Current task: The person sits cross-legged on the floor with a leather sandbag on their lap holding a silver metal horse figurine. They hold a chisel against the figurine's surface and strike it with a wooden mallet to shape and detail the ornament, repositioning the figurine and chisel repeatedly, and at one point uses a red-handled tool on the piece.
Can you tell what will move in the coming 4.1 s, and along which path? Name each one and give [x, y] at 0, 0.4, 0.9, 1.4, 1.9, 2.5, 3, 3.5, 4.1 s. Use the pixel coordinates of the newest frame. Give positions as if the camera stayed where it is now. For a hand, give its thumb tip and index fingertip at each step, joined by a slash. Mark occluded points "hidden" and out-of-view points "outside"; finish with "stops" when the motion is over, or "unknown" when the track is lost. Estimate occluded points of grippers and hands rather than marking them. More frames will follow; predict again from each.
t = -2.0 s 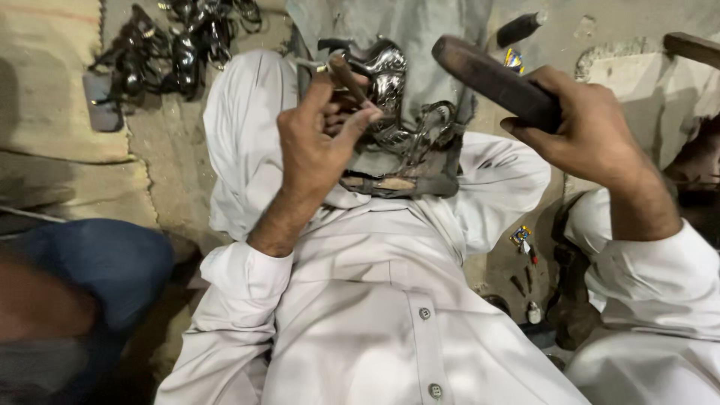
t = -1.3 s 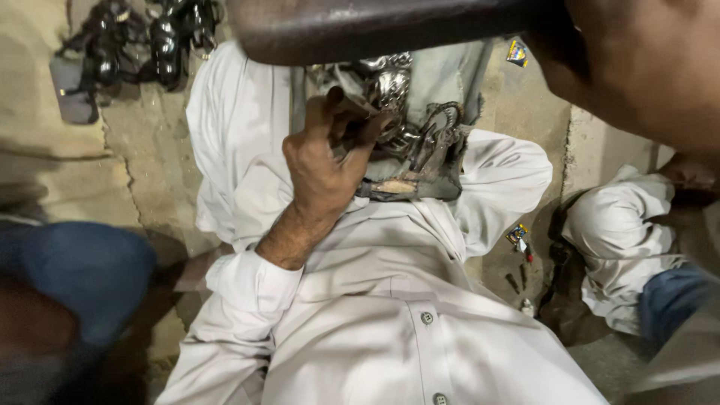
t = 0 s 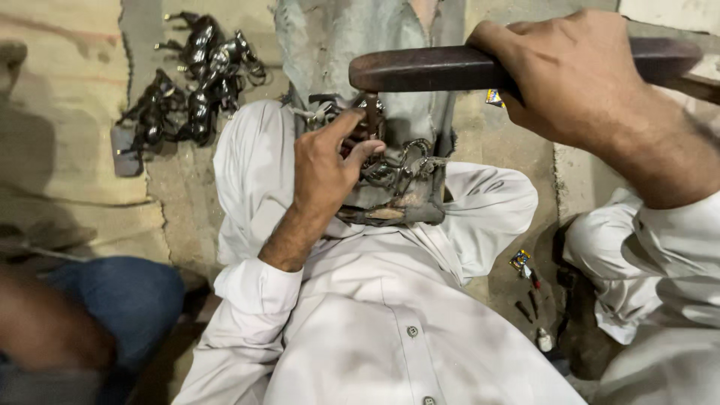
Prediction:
dark wooden mallet: [523, 65] [507, 80] [514, 136] [500, 139] [496, 70] [494, 78] [523, 113] [454, 134] [441, 91]
small chisel: [372, 116] [387, 123] [407, 138] [346, 136] [349, 149] [355, 148] [333, 123] [340, 141] [344, 141]
left hand: [385, 144]/[362, 114] [391, 152]/[382, 118] [400, 163]/[410, 134] [369, 153]/[350, 137] [365, 159]/[348, 150] [375, 154]/[364, 138] [358, 140]/[342, 119] [363, 151]/[343, 134] [367, 150]/[345, 137]
right hand: [504, 79]/[494, 49] [518, 106]/[511, 73] [523, 151]/[532, 117] [507, 160]/[500, 122] [453, 67]/[438, 58] [498, 77]/[471, 66] [514, 127]/[501, 97] [447, 166]/[452, 131] [436, 101]/[414, 69]

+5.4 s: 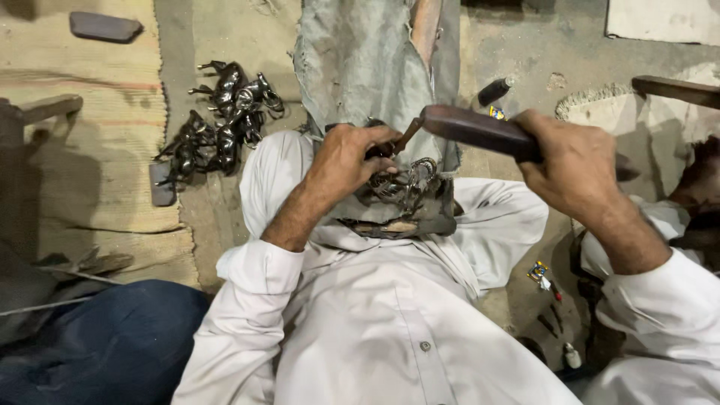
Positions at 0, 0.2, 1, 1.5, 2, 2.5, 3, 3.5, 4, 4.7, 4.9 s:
dark wooden mallet: [520, 142] [502, 152] [538, 163] [518, 169] [528, 162] [471, 154] [510, 106] [510, 145] [487, 180] [526, 162] [494, 184]
small chisel: [405, 137] [407, 144] [410, 154] [414, 163] [415, 167] [346, 161] [368, 157] [402, 153] [402, 165] [411, 169] [361, 152]
left hand: [397, 167]/[399, 135] [398, 170]/[401, 143] [395, 179]/[407, 149] [399, 182]/[410, 157] [397, 185]/[408, 164] [367, 174]/[350, 162] [377, 173]/[367, 150] [392, 181]/[398, 149] [393, 184]/[403, 159] [390, 187]/[402, 164] [376, 173]/[368, 152]
right hand: [518, 150]/[525, 119] [507, 165]/[508, 136] [496, 177]/[508, 156] [489, 183]/[511, 165] [496, 188]/[504, 164] [473, 166]/[467, 138] [483, 109]/[464, 92] [500, 162]/[514, 141] [492, 194]/[494, 167] [496, 186]/[505, 164] [496, 196]/[489, 167]

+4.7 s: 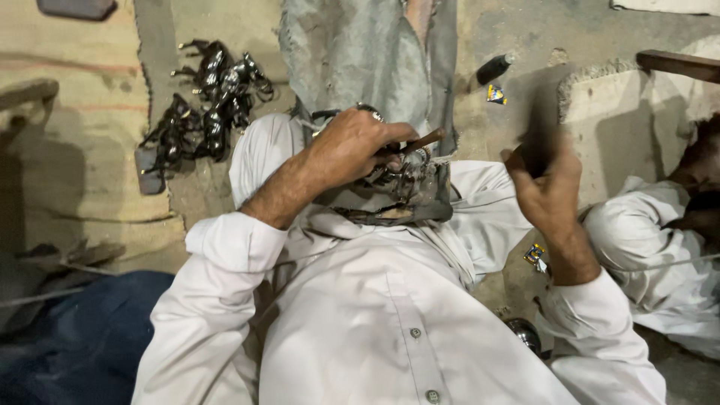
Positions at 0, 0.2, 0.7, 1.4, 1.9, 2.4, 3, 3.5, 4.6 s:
dark wooden mallet: [540, 135] [505, 158] [500, 99] [514, 120] [507, 155] [518, 136] [498, 155] [478, 128] [513, 134]
small chisel: [419, 144] [367, 126] [356, 145] [401, 125] [409, 133] [419, 142] [418, 144] [359, 144] [415, 129]
left hand: [397, 162]/[410, 138] [383, 148]/[375, 125] [368, 156]/[359, 134] [391, 156]/[391, 126] [400, 158]/[404, 129] [400, 161]/[413, 138] [393, 165]/[405, 144] [372, 157]/[357, 138] [403, 156]/[407, 129]
right hand: [507, 161]/[517, 137] [506, 171]/[500, 141] [482, 92]/[467, 80] [522, 130]/[518, 99] [512, 168]/[510, 141] [513, 155]/[526, 136] [501, 172]/[509, 146] [479, 131]/[476, 108] [519, 146]/[526, 122]

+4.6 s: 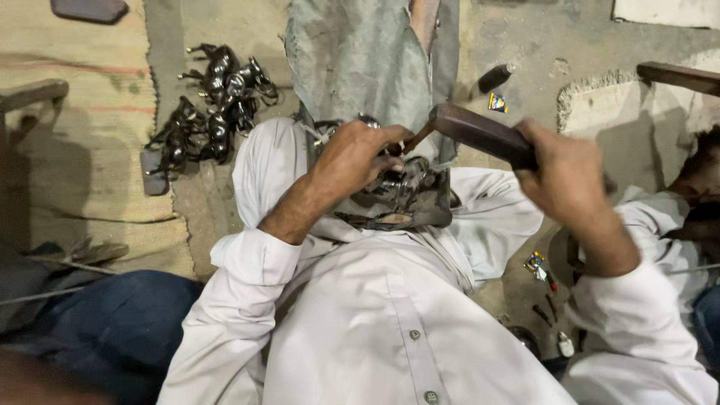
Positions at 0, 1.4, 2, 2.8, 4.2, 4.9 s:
dark wooden mallet: [512, 145] hidden hidden [481, 161] [495, 111] [504, 85]
small chisel: [416, 138] [345, 141] [348, 135] [352, 128] [365, 144] [376, 138]
silver metal animal figurine: [391, 174] [379, 156] [381, 150] stops
left hand: [404, 164]/[408, 137] [367, 167]/[356, 149] [345, 157]/[332, 146] [376, 129]/[366, 120] [380, 161]/[360, 152] [391, 156]/[376, 135]
right hand: [517, 156]/[525, 133] [404, 171]/[410, 149] [424, 170]/[434, 145] [457, 176]/[457, 165] [486, 108]/[474, 92] [495, 92]/[474, 68]

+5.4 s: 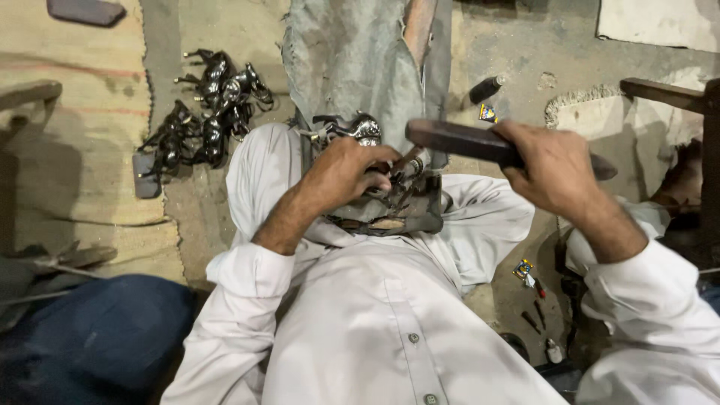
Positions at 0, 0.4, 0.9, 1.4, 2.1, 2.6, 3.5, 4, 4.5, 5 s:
dark wooden mallet: [506, 149] [508, 128] [482, 95] [487, 90] [505, 157] [506, 195] [491, 108] [484, 102] [517, 145] [509, 191]
small chisel: [405, 160] [378, 145] [364, 146] [359, 149] [406, 154] [393, 148] [357, 157] [368, 163] [397, 154] [422, 178]
left hand: [391, 186]/[399, 159] [386, 170]/[374, 145] [378, 169]/[366, 156] [376, 171]/[358, 164] [396, 180]/[399, 152] [393, 174]/[393, 147] [378, 175]/[357, 166] [384, 175]/[370, 164] [395, 181]/[392, 152] [404, 199]/[418, 174]
right hand: [509, 160]/[502, 126] [499, 153]/[512, 127] [471, 102]/[457, 81] [471, 96]/[449, 74] [509, 169]/[507, 136] [504, 208]/[500, 177] [476, 109]/[456, 96] [480, 110]/[459, 94] [521, 157]/[514, 122] [513, 205]/[518, 178]

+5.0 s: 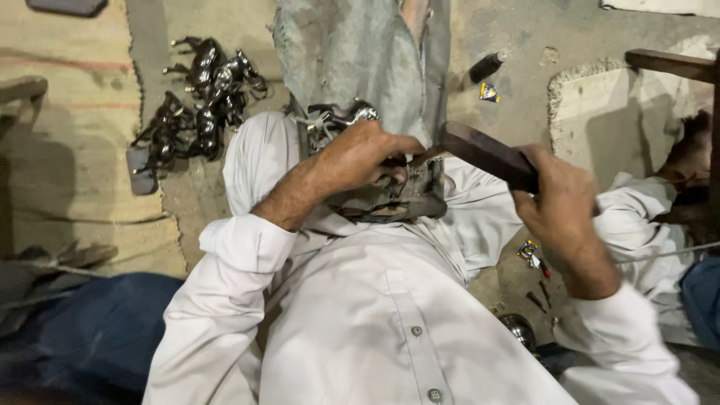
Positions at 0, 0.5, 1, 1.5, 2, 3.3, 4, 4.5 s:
dark wooden mallet: [512, 166] [494, 204] [492, 95] [494, 98] [536, 101] [512, 216] [462, 180] [455, 125]
small chisel: [423, 158] [405, 143] [368, 144] [360, 150] [377, 150] [438, 183] [352, 133] [344, 144]
left hand: [406, 180]/[419, 153] [407, 160]/[415, 137] [378, 163]/[364, 151] [371, 162]/[359, 150] [385, 164]/[375, 145] [407, 175]/[426, 175] [372, 152]/[359, 134] [368, 158]/[349, 148]
right hand: [517, 181]/[522, 153] [492, 221]/[496, 189] [471, 116]/[492, 93] [478, 100]/[459, 77] [513, 107]/[493, 80] [497, 214]/[514, 205] [451, 208]/[459, 184] [457, 129]/[449, 99]

